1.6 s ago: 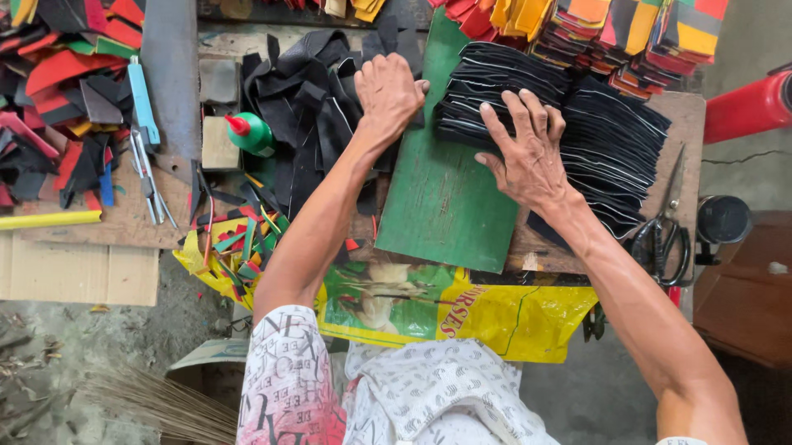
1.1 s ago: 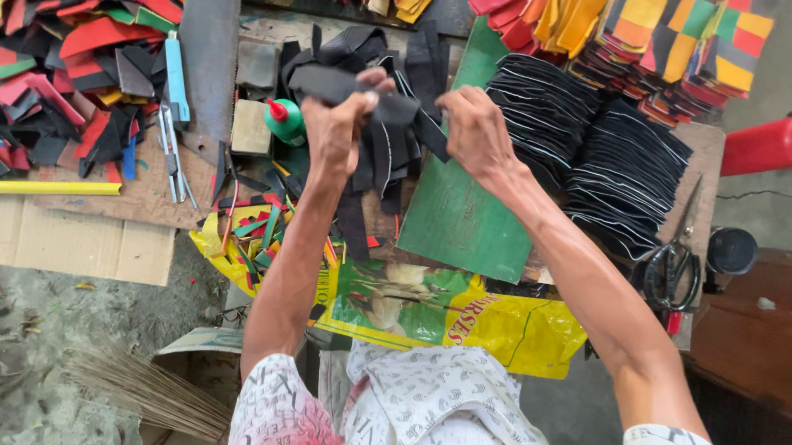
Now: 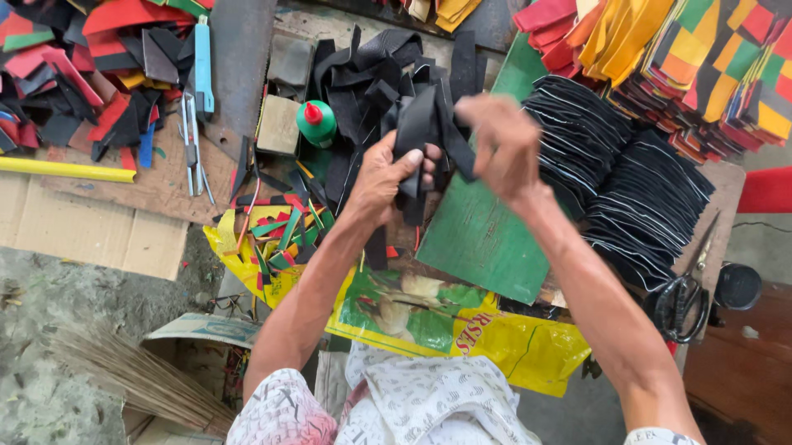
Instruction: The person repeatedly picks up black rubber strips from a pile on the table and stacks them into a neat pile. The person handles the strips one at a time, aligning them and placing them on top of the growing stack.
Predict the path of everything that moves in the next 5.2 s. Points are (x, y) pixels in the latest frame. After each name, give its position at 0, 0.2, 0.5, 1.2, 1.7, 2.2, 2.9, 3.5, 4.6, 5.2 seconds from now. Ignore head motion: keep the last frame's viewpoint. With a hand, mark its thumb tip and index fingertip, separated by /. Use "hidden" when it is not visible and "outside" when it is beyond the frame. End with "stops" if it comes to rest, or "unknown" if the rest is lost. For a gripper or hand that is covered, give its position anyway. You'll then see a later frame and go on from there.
bundle of black rubber strips: (417, 138) (413, 140) (404, 148) (429, 150) (439, 161) (435, 153) (384, 184) (388, 162) (400, 170) (418, 231)
black rubber strip: (464, 68) (464, 68) (457, 61) (446, 145) (463, 152) (470, 174) (377, 163) hidden hidden hidden
black rubber strip: hidden hidden hidden hidden hidden hidden hidden hidden (456, 184) (421, 222)
left hand: (423, 153)/(428, 136) (415, 153)/(421, 146) (403, 138)/(421, 139) (440, 155)/(437, 155) (447, 165)/(443, 167) (454, 156)/(457, 155) (392, 180)/(393, 172) (402, 162)/(408, 170) (421, 163)/(421, 165) (438, 220)/(436, 229)
right hand: (477, 126)/(466, 112) (471, 82)/(493, 39) (460, 83)/(492, 26) (470, 187)/(463, 175) (468, 177)/(481, 171) (464, 194)/(463, 191) (460, 157)/(461, 144) (480, 113)/(487, 106) (458, 199)/(453, 174) (430, 178)/(430, 169)

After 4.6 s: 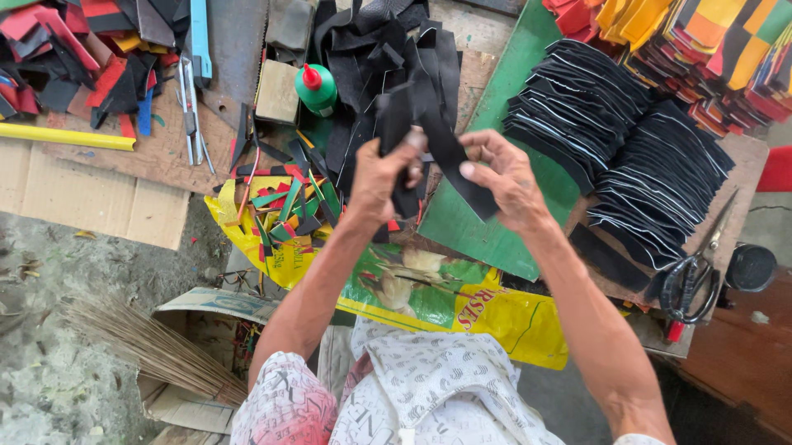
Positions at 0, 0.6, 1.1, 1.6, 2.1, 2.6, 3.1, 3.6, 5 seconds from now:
bundle of black rubber strips: (398, 146) (416, 210) (383, 178) (359, 154) (412, 166) (401, 168) (363, 159) (395, 174) (378, 180)
black rubber strip: (455, 161) (419, 200) hidden hidden hidden hidden hidden hidden hidden
black rubber strip: hidden hidden hidden (465, 152) (438, 148) hidden hidden hidden hidden
left hand: (419, 138)/(420, 141) (437, 198)/(435, 208) (373, 143)/(403, 157) (379, 139)/(380, 139) (415, 160)/(425, 147) (409, 179)/(413, 151) (385, 157)/(380, 138) (415, 179)/(412, 170) (384, 149)/(396, 173)
right hand: (457, 176)/(452, 151) (429, 153)/(429, 144) (412, 122)/(431, 88) (473, 153)/(459, 131) (437, 159)/(440, 135) (446, 145)/(435, 125) (447, 126)/(455, 88) (425, 135)/(434, 113) (461, 196)/(458, 174)

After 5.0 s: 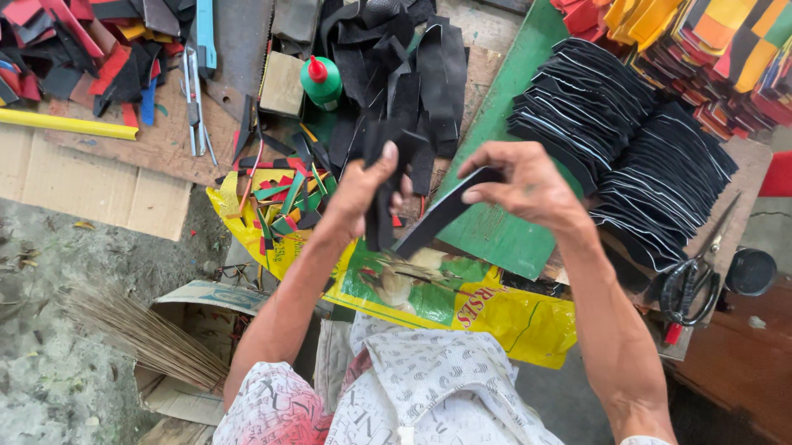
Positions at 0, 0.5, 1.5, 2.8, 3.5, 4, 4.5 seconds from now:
bundle of black rubber strips: (386, 179) (379, 187) (358, 187) (356, 178) (379, 189) (392, 183) (391, 175)
black rubber strip: (443, 213) (386, 174) hidden hidden hidden hidden hidden
black rubber strip: hidden hidden (408, 125) (478, 133) (388, 174) hidden hidden
black rubber strip: hidden hidden hidden (430, 139) (427, 160) (414, 156) (410, 163)
left hand: (393, 147)/(404, 173) (397, 183)/(399, 180) (368, 199)/(362, 167) (378, 169)/(374, 168) (397, 183)/(398, 178) (409, 181)/(397, 159) (398, 190)/(406, 156)
right hand: (469, 199)/(467, 175) (441, 114)/(447, 92) (405, 155)/(422, 129) (509, 141)/(507, 127) (455, 123)/(463, 113) (426, 198)/(423, 187) (446, 119)/(455, 99)

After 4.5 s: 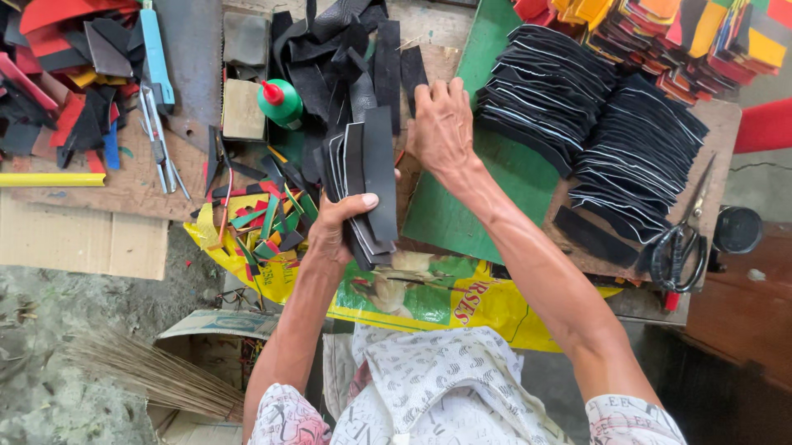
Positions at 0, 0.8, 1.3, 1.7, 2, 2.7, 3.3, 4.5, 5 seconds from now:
bundle of black rubber strips: (363, 188) (359, 186) (383, 192) (380, 202) (382, 204) (355, 204) (431, 217) (483, 188) (488, 176)
black rubber strip: (380, 173) (383, 161) (411, 174) hidden hidden hidden hidden hidden hidden
black rubber strip: (413, 77) (449, 177) (434, 190) (412, 204) (395, 198) hidden hidden hidden hidden
black rubber strip: hidden hidden (386, 77) (386, 77) (386, 77) (388, 76) (456, 225) hidden hidden
black rubber strip: hidden hidden hidden hidden hidden hidden (392, 128) (392, 128) (394, 110)
left hand: (370, 202)/(377, 166) (375, 197)/(369, 167) (401, 205)/(393, 177) (397, 202)/(392, 185) (398, 212)/(389, 189) (372, 198)/(373, 189) (446, 230)/(445, 209) (464, 203)/(478, 157) (406, 124)/(372, 69)
right hand: (415, 122)/(420, 102) (463, 171)/(463, 137) (444, 163)/(449, 137) (418, 179)/(419, 167) (401, 180)/(412, 158) (405, 112)/(413, 100) (467, 212)/(460, 201) (484, 217)/(504, 172) (486, 205)/(511, 169)

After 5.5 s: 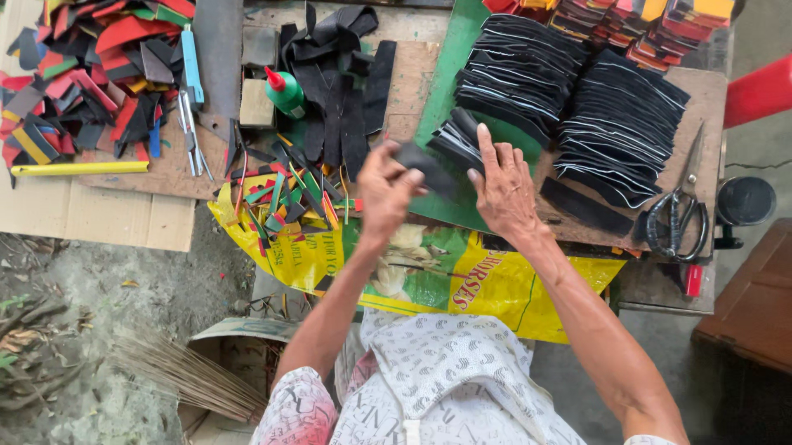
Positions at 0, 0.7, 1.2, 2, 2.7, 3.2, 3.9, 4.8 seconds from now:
black rubber strip: (426, 169) (441, 155) hidden hidden hidden hidden hidden hidden
black rubber strip: (379, 84) (379, 84) (382, 70) (430, 154) hidden hidden hidden hidden
black rubber strip: (354, 142) (354, 142) (354, 142) (354, 142) (370, 165) (371, 156) (380, 149) (449, 141)
left hand: (417, 173)/(400, 146) (467, 186)/(466, 182) (389, 91)/(370, 88) (468, 185)/(465, 160) (367, 153)/(351, 141) (377, 180)/(350, 165) (377, 175)/(362, 146) (442, 178)/(440, 159)
right hand: (471, 177)/(484, 128) (478, 173)/(473, 130) (473, 173)/(472, 126) (474, 174)/(469, 126) (471, 174)/(477, 143) (470, 171)/(475, 150) (482, 173)/(464, 162) (474, 179)/(453, 154)

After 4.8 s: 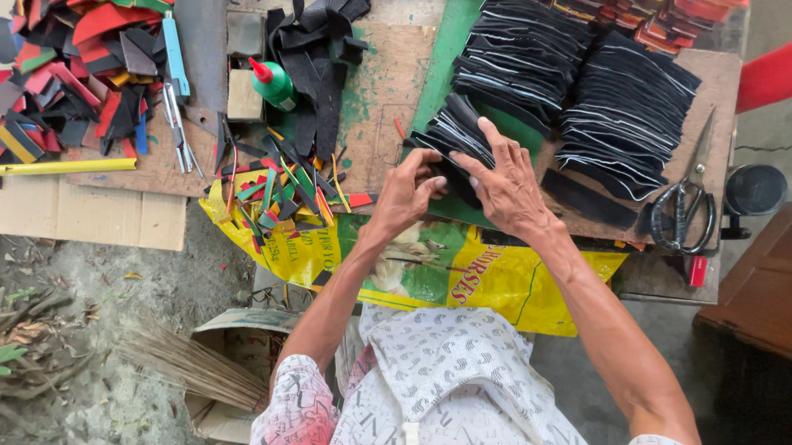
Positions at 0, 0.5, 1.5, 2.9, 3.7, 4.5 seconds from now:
left hand: (442, 179)/(439, 158) (432, 162)/(406, 110) (442, 121)/(454, 114) (340, 125)/(321, 110) (455, 173)/(453, 189) (360, 125)/(344, 93)
right hand: (476, 180)/(453, 155) (473, 186)/(455, 152) (470, 184)/(478, 128) (466, 176)/(471, 132) (463, 190)/(458, 139) (465, 177)/(453, 136)

